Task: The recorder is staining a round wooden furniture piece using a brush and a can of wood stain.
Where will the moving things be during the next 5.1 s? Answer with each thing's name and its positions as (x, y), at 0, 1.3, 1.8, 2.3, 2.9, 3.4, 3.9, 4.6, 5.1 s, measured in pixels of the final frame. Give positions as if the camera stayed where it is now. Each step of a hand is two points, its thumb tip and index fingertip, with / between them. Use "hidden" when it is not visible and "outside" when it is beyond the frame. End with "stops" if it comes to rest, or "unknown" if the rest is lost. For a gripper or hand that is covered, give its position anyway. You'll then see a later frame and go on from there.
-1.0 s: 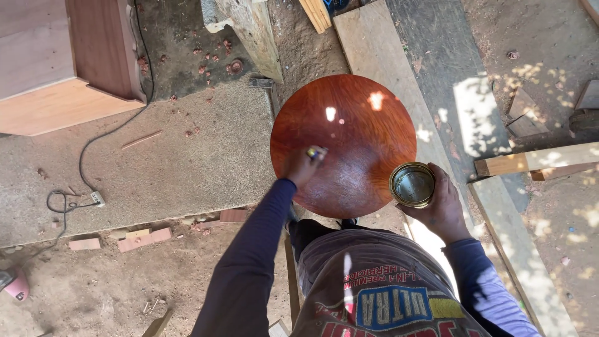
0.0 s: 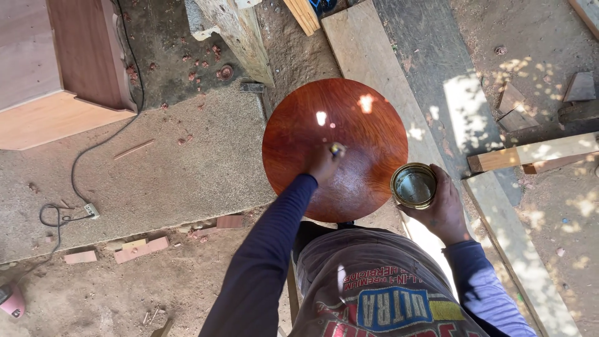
small yellow and blue paintbrush: (336, 150) (287, 177) (322, 212) (296, 195) (337, 229) (314, 218) (272, 181) (309, 215) (258, 159)
open metal can of wood stain: (413, 185) (393, 194) (398, 197) (395, 196) stops
left hand: (343, 151)/(343, 151) (291, 179)/(292, 177) (319, 217)/(323, 201) (302, 196)/(303, 192) (333, 236)/(338, 219) (320, 219)/(322, 215) (274, 182)/(274, 175) (319, 217)/(319, 212) (260, 159)/(262, 153)
right hand: (400, 207)/(433, 166) (384, 218)/(407, 172) stops

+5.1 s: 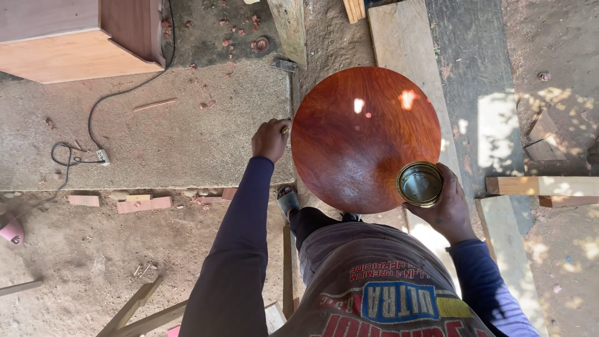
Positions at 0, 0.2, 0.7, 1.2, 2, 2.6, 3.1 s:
small yellow and blue paintbrush: (285, 129) (300, 138) (331, 172) (297, 139) (328, 171) (319, 188) (319, 183)
open metal can of wood stain: (419, 183) (419, 184) (413, 182) (410, 186) (402, 199) (404, 196) (434, 193)
left hand: (287, 130)/(290, 125) (303, 137)/(303, 132) (337, 177)/(338, 172) (303, 140)/(303, 136) (334, 172)/(334, 167) (323, 194)/(325, 184) (326, 185)/(323, 178)
right hand: (405, 206)/(439, 165) (405, 206)/(440, 165) (399, 205)/(431, 163) (396, 206)/(432, 168) (382, 215)/(428, 187) (389, 216)/(429, 180) (417, 214)/(455, 174)

